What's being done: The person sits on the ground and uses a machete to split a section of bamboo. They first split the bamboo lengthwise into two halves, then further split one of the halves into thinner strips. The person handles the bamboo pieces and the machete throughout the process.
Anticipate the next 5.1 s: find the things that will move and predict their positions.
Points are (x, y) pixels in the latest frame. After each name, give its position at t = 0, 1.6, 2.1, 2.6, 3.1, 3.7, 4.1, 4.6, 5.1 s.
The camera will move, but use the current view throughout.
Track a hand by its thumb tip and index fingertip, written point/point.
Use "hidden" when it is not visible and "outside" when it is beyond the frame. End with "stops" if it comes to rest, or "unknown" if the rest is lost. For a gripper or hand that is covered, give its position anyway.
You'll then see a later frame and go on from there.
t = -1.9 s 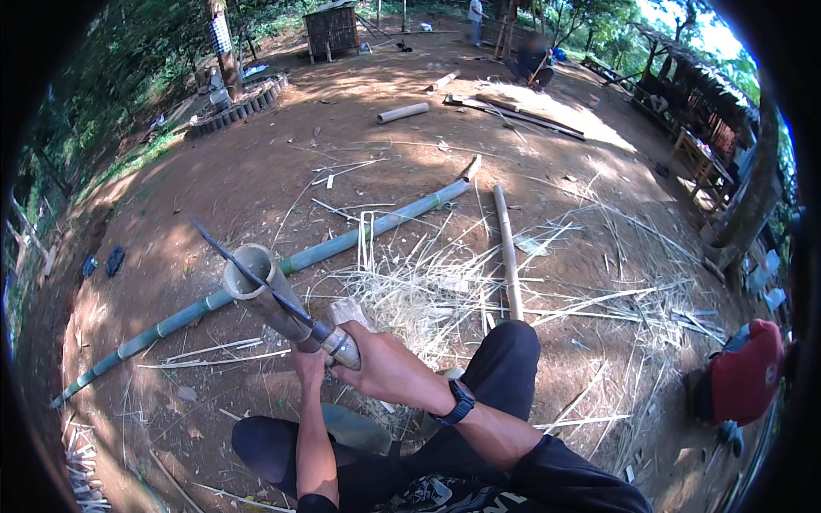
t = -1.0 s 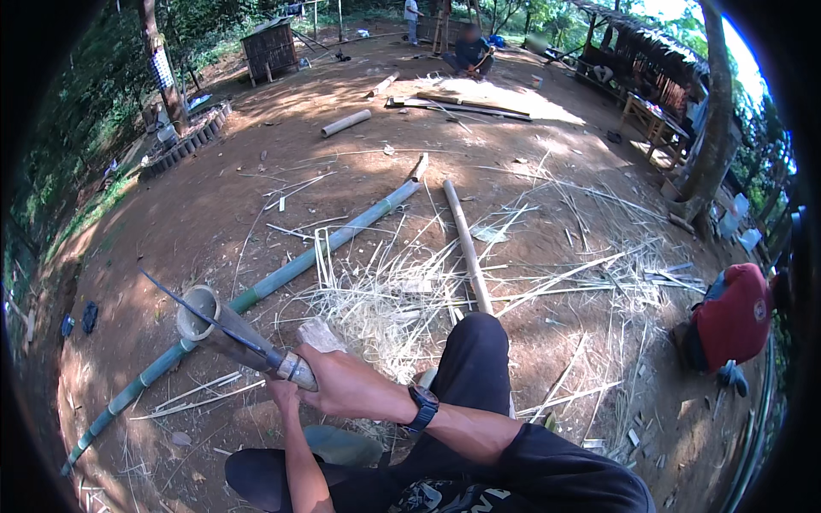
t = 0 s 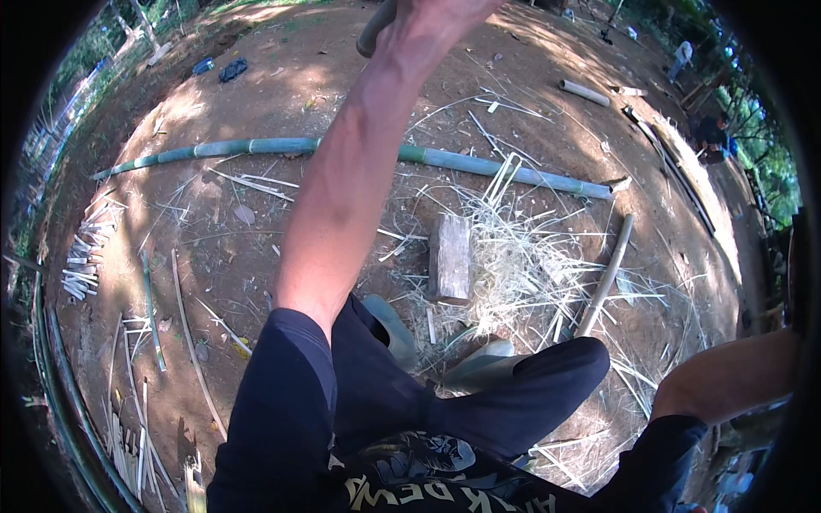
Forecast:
machete with wooden handle: hidden hidden (476, 165) (500, 184) (479, 179) (460, 175) (442, 207) (513, 188) (480, 192)
brown bamboo section: (376, 28) hidden (443, 173) (463, 172) (449, 167) (434, 162) (409, 172) (481, 156) (451, 162)
left hand: outside outside (428, 229)/(409, 202) (435, 229)/(415, 210) (481, 53)/(452, 19) (408, 245)/(395, 232) (419, 237)/(401, 217) (438, 218)/(414, 193) (482, 28)/outside

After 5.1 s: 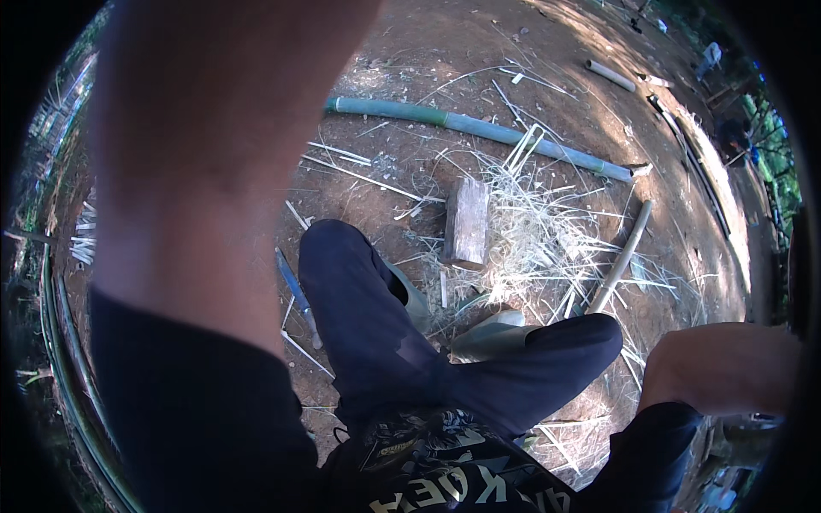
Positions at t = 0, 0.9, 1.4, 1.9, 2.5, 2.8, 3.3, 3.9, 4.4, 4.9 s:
machete with wooden handle: (508, 150) (463, 156) (542, 143) (517, 141) (494, 140) (488, 148) (561, 136) (583, 98) (457, 149) (463, 163)
brown bamboo section: (476, 124) (434, 133) (510, 109) (490, 119) (471, 129) (475, 128) (542, 114) (556, 51) (447, 117) (474, 130)
left hand: outside (441, 201)/(422, 175) (456, 181)/(437, 153) outside (428, 201)/(410, 175) (447, 202)/(431, 174) (464, 175)/(446, 146) (470, 100)/(451, 69) outside (491, 63)/(487, 40)
right hand: (766, 208)/(767, 195) (460, 210)/(476, 205) (523, 211)/(534, 205) (791, 220)/(785, 199) (479, 186)/(485, 182) (469, 199)/(475, 193) (526, 199)/(536, 193) (560, 151)/(561, 147) (445, 186)/(455, 179) (448, 200)/(451, 193)

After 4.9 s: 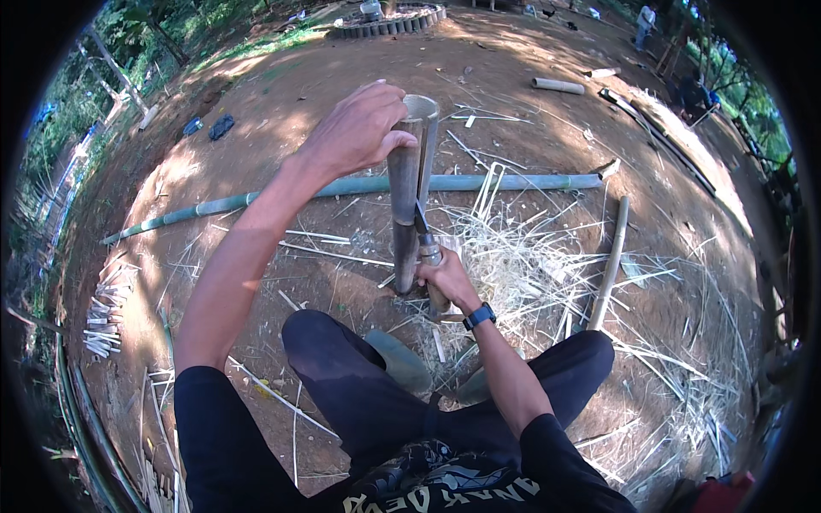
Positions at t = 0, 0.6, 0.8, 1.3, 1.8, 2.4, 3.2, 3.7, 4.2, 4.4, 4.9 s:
machete with wooden handle: (423, 228) (441, 232) (445, 238) (449, 233) (572, 155) (406, 224) (427, 156) (432, 229) (445, 133) (471, 135) (420, 229)
brown bamboo section: (408, 205) (424, 211) (426, 222) (439, 213) (416, 203) (391, 192) (419, 192) (435, 193) (439, 116) (441, 59) (426, 178)
left hand: (407, 139)/(399, 116) (448, 155)/(440, 131) (461, 165)/(454, 141) (407, 152)/(397, 116) (279, 238)/(280, 231) (286, 244)/(288, 240) (287, 241)/(291, 235) (296, 235)/(299, 230) (295, 237)/(300, 232) (283, 243)/(289, 238) (293, 237)/(298, 232)
right hand: (416, 267)/(419, 259) (436, 272)/(441, 270) (441, 279)/(445, 277) (448, 275)/(456, 269) (660, 77)/(661, 65) (417, 257)/(428, 250) (508, 84)/(514, 64) (437, 267)/(445, 260) (519, 65)/(527, 53) (471, 160)/(480, 141) (425, 267)/(432, 260)

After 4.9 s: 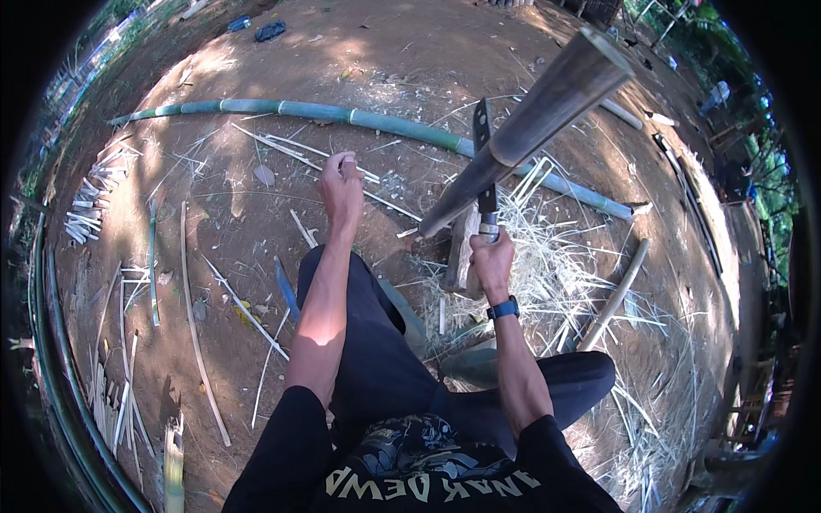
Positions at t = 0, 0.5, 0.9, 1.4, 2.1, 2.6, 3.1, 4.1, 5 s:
machete with wooden handle: (488, 199) (646, 137) (451, 235) (464, 232) (472, 245) (482, 245) (569, 308) stops
brown bamboo section: (507, 151) (495, 161) (487, 167) (468, 165) (512, 175) (539, 189) (544, 194) (539, 276) (536, 308)
left hand: (345, 158)/(350, 155) (336, 161)/(344, 156) (335, 160)/(341, 155) (448, 124)/(446, 104) (536, 106)/(536, 83) (574, 136)/(575, 109) (580, 138)/(582, 115) (641, 241)/(642, 232) (648, 280)/(652, 275)
right hand: (475, 238)/(481, 234) (646, 112)/(650, 104) (447, 267)/(457, 262) (449, 267)/(459, 261) (458, 269)/(466, 258) (466, 280)/(475, 271) (546, 218)/(543, 211) (619, 119)/(606, 137) (668, 179)/(648, 193)

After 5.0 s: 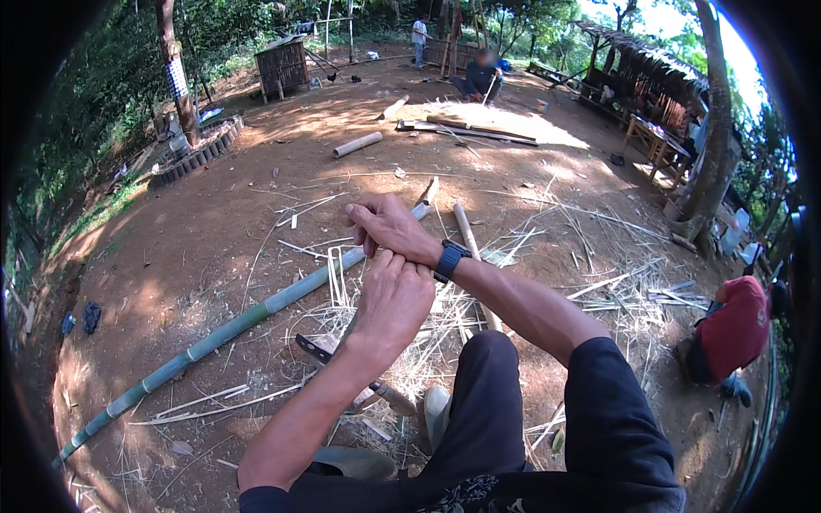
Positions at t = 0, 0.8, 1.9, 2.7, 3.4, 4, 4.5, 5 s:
brown bamboo section: (361, 395) (345, 361) (370, 396) (367, 399) (311, 391) (257, 380) (199, 403) (210, 398)
split bamboo half: hidden hidden hidden hidden hidden (375, 289) (378, 297) (426, 331)
left hand: (412, 281)/(414, 273) (431, 304)/(433, 293) (422, 289)/(422, 283) (409, 297)/(409, 283) (380, 290)/(381, 288) (241, 343)/(236, 336) (110, 387)/(107, 385) (135, 358)/(125, 362)
right hand: (348, 205)/(352, 229) (367, 231)/(368, 250) (371, 199)/(375, 228) (340, 221)/(347, 241) (316, 203)/(319, 193) (338, 210)/(358, 215) (353, 231)/(370, 231) (480, 286)/(476, 285)

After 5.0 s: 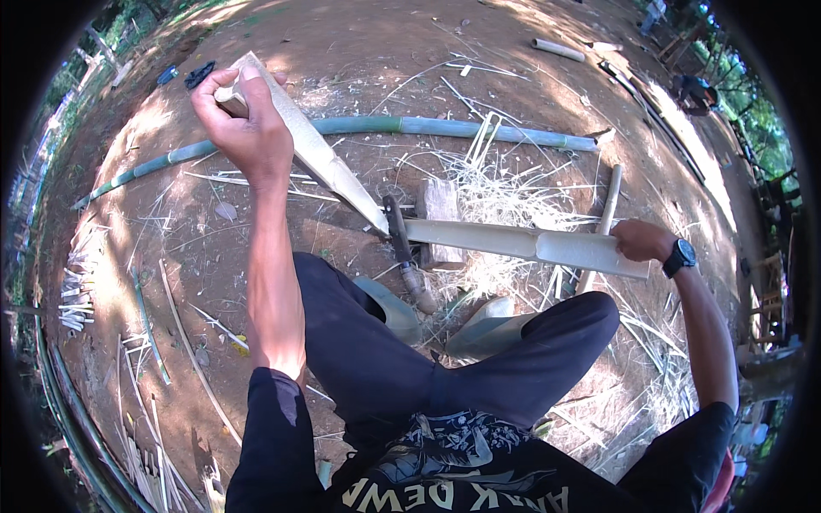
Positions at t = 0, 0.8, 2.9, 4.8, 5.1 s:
machete with wooden handle: (403, 250) (403, 250) (403, 250) (394, 258) (391, 262)
brown bamboo section: (321, 156) (239, 208) (286, 171) hidden (337, 178)
split bamboo half: (529, 244) (522, 284) (569, 255) stops
left hand: (254, 67)/(235, 70) (96, 195)/(94, 206) (169, 118)/(162, 107) unknown
right hand: (625, 248)/(619, 244) (603, 332)/(599, 337) (519, 361)/(519, 364) (397, 294)/(409, 279) (394, 293)/(406, 279)

